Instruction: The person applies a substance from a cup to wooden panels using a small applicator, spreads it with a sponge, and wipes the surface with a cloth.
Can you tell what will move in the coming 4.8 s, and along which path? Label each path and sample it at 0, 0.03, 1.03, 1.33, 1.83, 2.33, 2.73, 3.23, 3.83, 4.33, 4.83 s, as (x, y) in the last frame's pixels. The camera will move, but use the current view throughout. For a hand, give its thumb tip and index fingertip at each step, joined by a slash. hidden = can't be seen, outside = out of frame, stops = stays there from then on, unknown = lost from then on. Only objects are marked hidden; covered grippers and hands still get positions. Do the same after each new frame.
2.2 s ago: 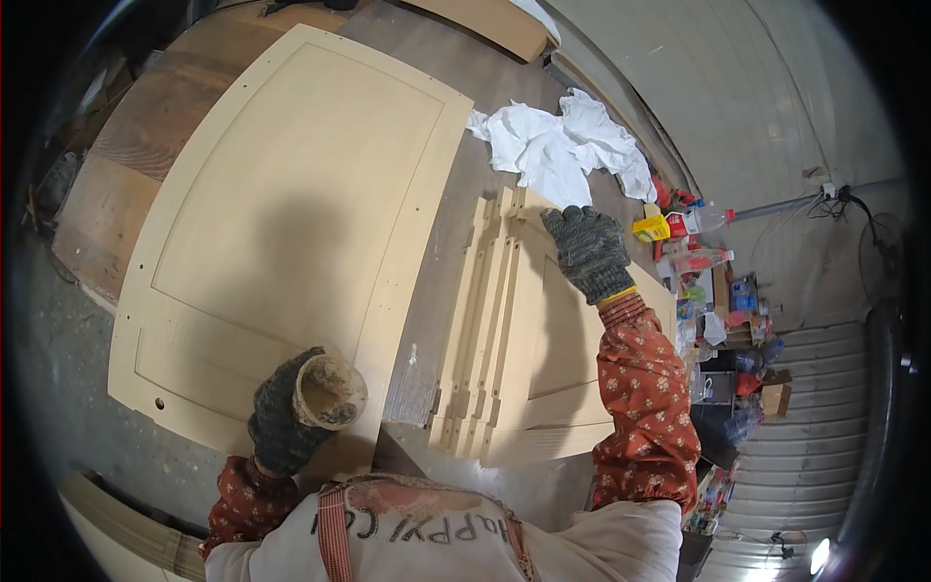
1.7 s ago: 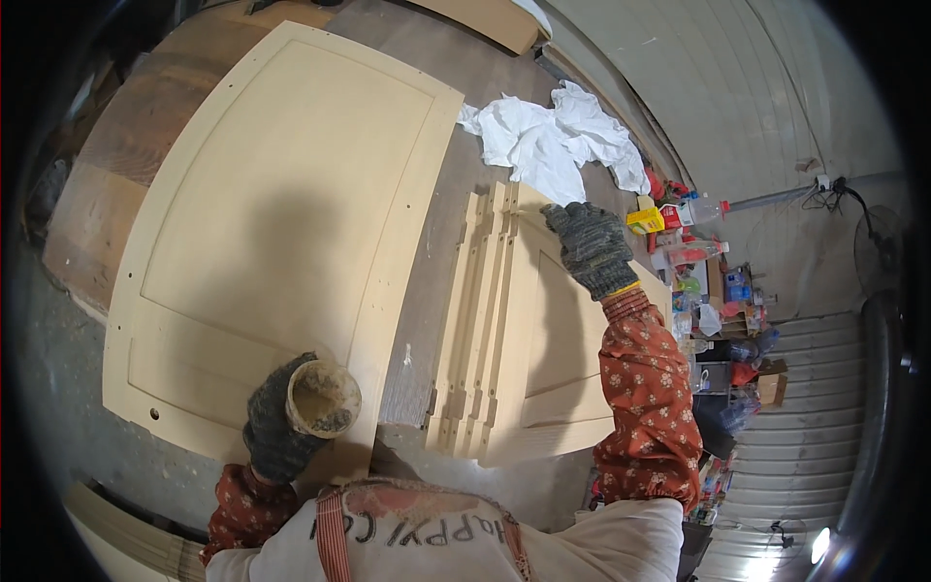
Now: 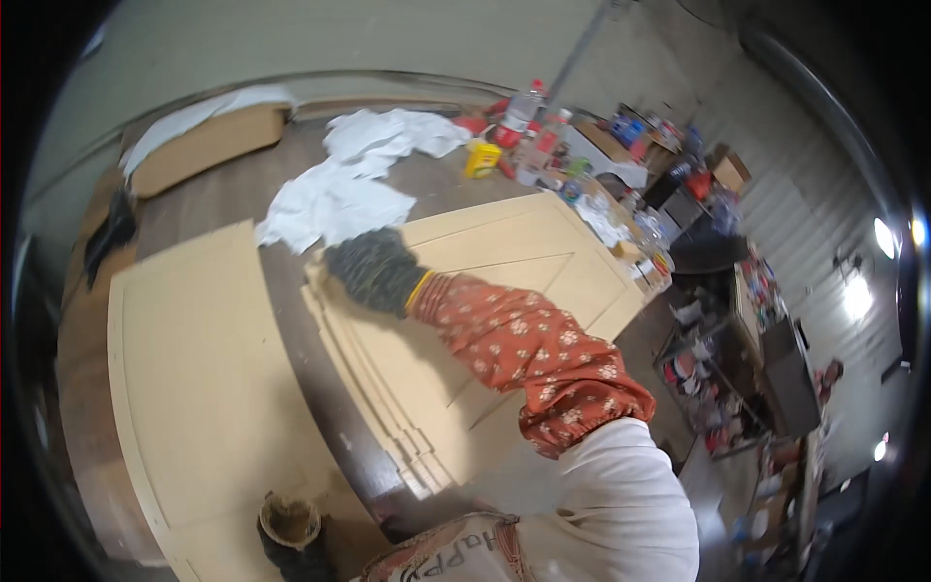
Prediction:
small plastic cup of filler paste: (289, 521) (294, 520) (657, 405) (645, 365) (653, 320) (656, 332) (667, 328) (673, 311) (645, 221) (618, 221) (617, 221)
small flat cream applicator: (316, 259) (322, 253) (662, 365) (652, 319) (636, 300) (627, 297) (631, 295) (644, 287) (660, 277) (660, 283) (638, 262)
left hand: (314, 510)/(271, 496) (311, 509)/(270, 495) (624, 428)/(611, 399) (615, 388)/(589, 358) (631, 344)/(603, 325) (626, 359)/(617, 343) (638, 353)/(630, 340) (647, 336)/(632, 322) (629, 234)/(616, 216) (597, 236)/(589, 222) (576, 321)/(577, 294)
right hand: (349, 272)/(352, 265) (344, 274)/(350, 264) (675, 373)/(667, 374) (663, 328)/(658, 326) (647, 303)/(642, 301) (639, 304)/(634, 295) (641, 299)/(636, 294) (653, 288)/(647, 284) (668, 284)/(664, 279) (668, 291)/(665, 287) (650, 264)/(640, 265)

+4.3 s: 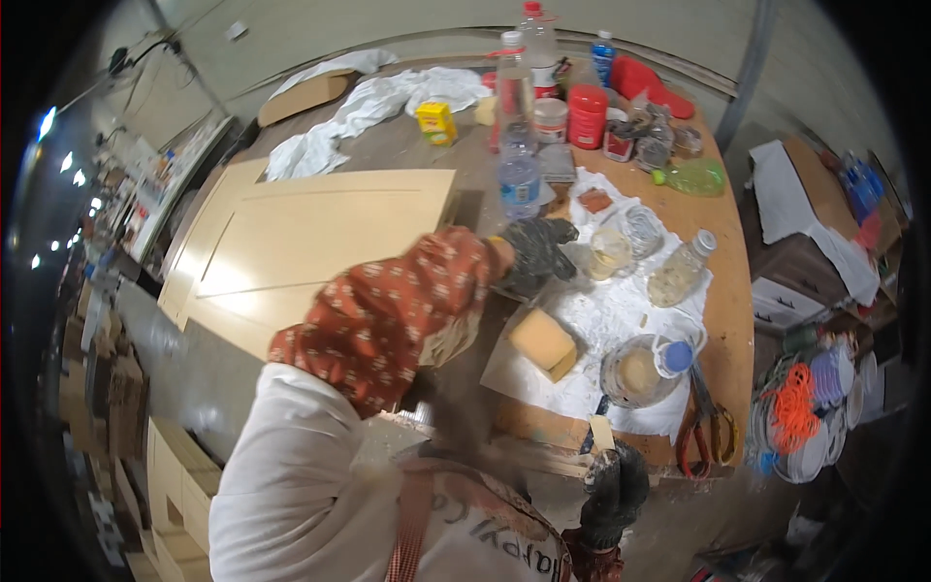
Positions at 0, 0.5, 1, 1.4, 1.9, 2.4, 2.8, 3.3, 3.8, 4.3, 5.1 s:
small flat cream applicator: (602, 432) (493, 334) (482, 209) (489, 201) (491, 180) (489, 177) (745, 184) (607, 193) (673, 215) hidden hidden
left hand: (569, 269)/(574, 239) (288, 310)/(281, 280) (293, 325)/(279, 286) (294, 325)/(280, 286) unknown
right hand: (600, 464)/(607, 449) (511, 358)/(510, 346) (486, 247)/(489, 234) (497, 230)/(500, 219) (496, 203)/(499, 200) (499, 205)/(501, 188) (737, 211)/(738, 205) (599, 244)/(603, 210) (698, 225)/(691, 215) (659, 189)/(665, 166) (599, 377)/(648, 326)

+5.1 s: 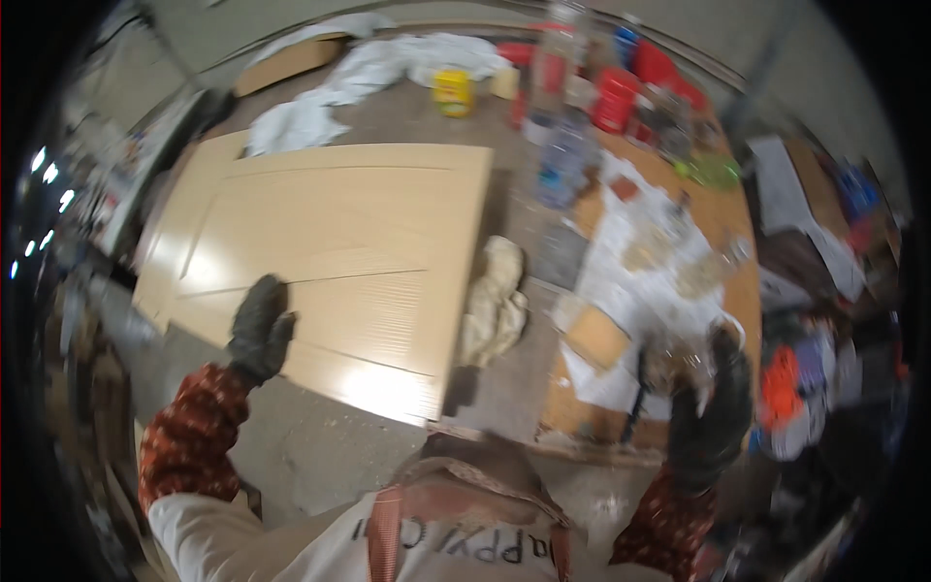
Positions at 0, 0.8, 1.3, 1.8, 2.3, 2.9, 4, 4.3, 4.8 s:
yellow-orange sponge: (596, 336) (600, 276) (521, 292) (542, 309) (562, 324) (516, 326) (559, 195) (526, 143) (515, 170)
left hand: (286, 318)/(276, 287) (287, 319)/(273, 285) (278, 322)/(266, 293) (315, 298)/(313, 254) (542, 345)/(592, 302) (525, 350)/(539, 262) (313, 338)/(294, 297) (314, 343)/(294, 302) (307, 347)/(288, 306)
right hand: (674, 378)/(718, 334) (589, 293)/(632, 257) (521, 312)/(542, 265) (532, 396)/(574, 347) (668, 413)/(672, 405) (670, 430)/(704, 404) (557, 197)/(568, 178) (512, 145)/(551, 130) (508, 181)/(539, 149)

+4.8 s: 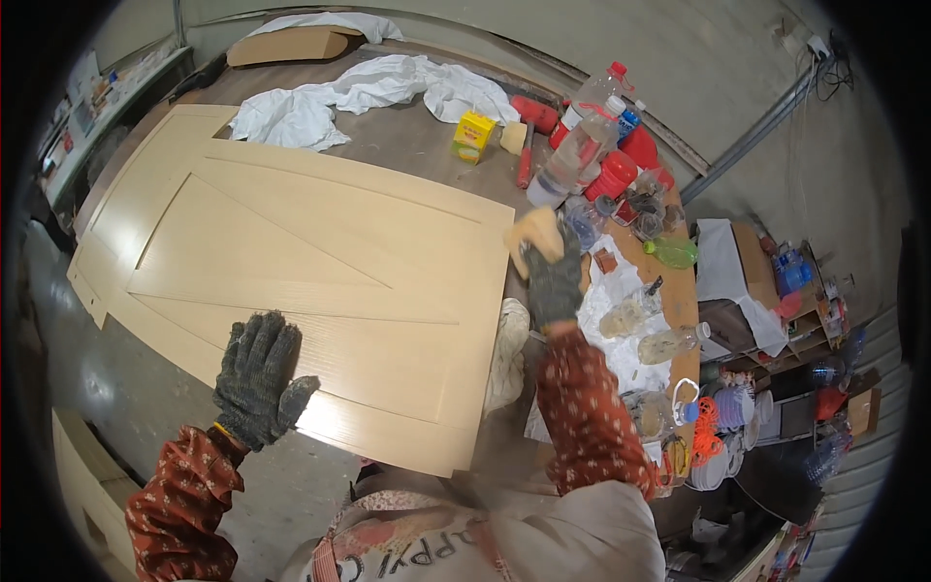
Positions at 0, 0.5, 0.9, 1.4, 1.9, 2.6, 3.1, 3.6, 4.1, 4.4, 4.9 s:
yellow-orange sponge: (535, 236) (541, 216) (497, 429) (525, 439) (489, 461) (454, 451) (154, 341) (106, 232) (131, 224) (134, 211) (127, 235)
left hand: (303, 381)/(288, 331) (295, 370)/(293, 321) (289, 368)/(288, 324) (279, 357)/(270, 317) (286, 362)/(278, 325) (265, 389)/(252, 346) (265, 499)/(248, 479) (244, 492)/(226, 480) (185, 402)/(173, 384) (174, 376)/(167, 353) (142, 342)/(140, 317)
right hand: (531, 246)/(561, 222) (530, 229)/(559, 205) (503, 444)/(508, 405) (514, 452)/(518, 423) (500, 476)/(506, 456) (459, 463)/(469, 435) (181, 348)/(149, 314) (116, 245)/(104, 208) (138, 246)/(125, 206) (142, 224)/(128, 190) (128, 251)/(127, 212)

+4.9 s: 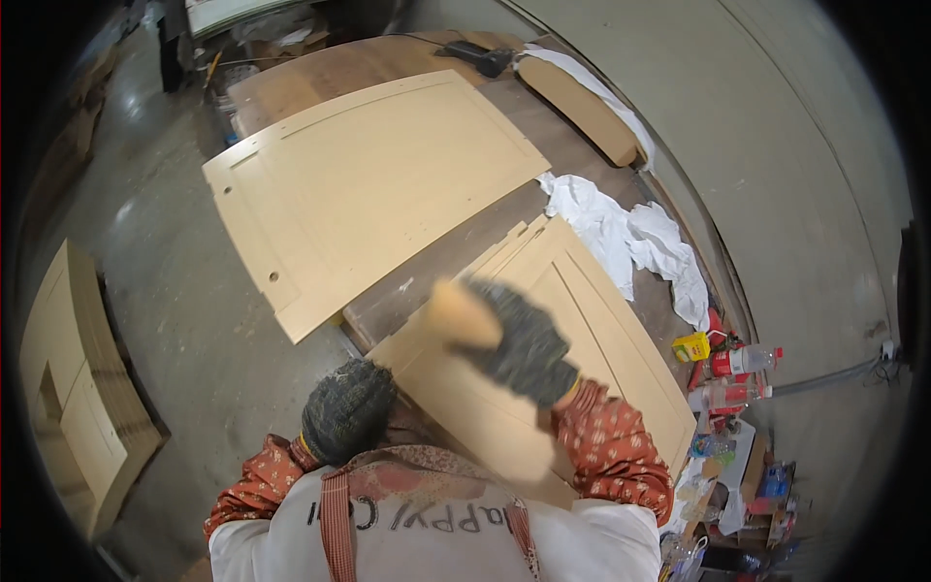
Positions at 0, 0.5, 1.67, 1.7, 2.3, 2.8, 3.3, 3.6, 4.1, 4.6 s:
yellow-orange sponge: (461, 314) (592, 213) (697, 393) (701, 406) (705, 414) (644, 298) (582, 202) (656, 309) (710, 429) (684, 500)
left hand: (378, 414)/(390, 387) (396, 404)/(409, 395) (402, 416)/(395, 380) (418, 430)/(412, 395) (486, 445)/(488, 427) (468, 443)/(470, 429) (490, 452)/(494, 441) (465, 449)/(464, 434) (478, 442)/(486, 418) (466, 428)/(475, 404)
right hand: (459, 341)/(469, 278) (581, 229)/(610, 205) (683, 390)/(691, 388) (690, 407)/(698, 406) (695, 419)/(714, 415) (629, 306)/(657, 294) (572, 216)/(596, 195) (647, 318)/(669, 302) (705, 444)/(723, 429) (671, 510)/(693, 503)

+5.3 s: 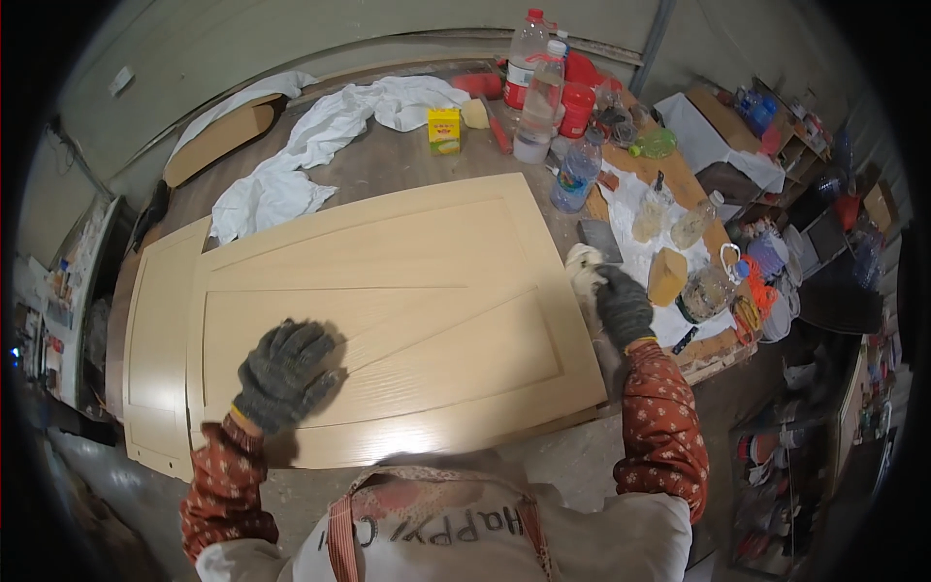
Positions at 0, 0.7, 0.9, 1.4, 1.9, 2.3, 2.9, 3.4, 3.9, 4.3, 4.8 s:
crumpled cream wiping cloth: (586, 271) (526, 258) (500, 204) (518, 196) (446, 308) (435, 297) (425, 299) (437, 307) (450, 305) (363, 272) (333, 266)
thin black scraper blade: (684, 340) (684, 340) (684, 340) (684, 340) (684, 340) (684, 340) (693, 339) (713, 373) (747, 361) (567, 240) (495, 198)
left hand: (335, 379)/(341, 359) (363, 231)/(350, 202) (364, 232)/(352, 203) (346, 209)/(339, 188) (426, 331)/(437, 258) (412, 302)/(423, 274) (397, 293)/(405, 271) (412, 299)/(417, 275) (419, 295)/(430, 269) (332, 263)/(339, 234) (324, 297)/(302, 255)
right hand: (604, 286)/(600, 268) (515, 257)/(514, 223) (487, 187)/(493, 170) (515, 203)/(506, 184) (390, 265)/(429, 205) (665, 382)/(672, 375) (684, 348)/(692, 350) (698, 378)/(703, 376) (735, 364)/(739, 366) (595, 250)/(595, 232) (507, 206)/(507, 199)

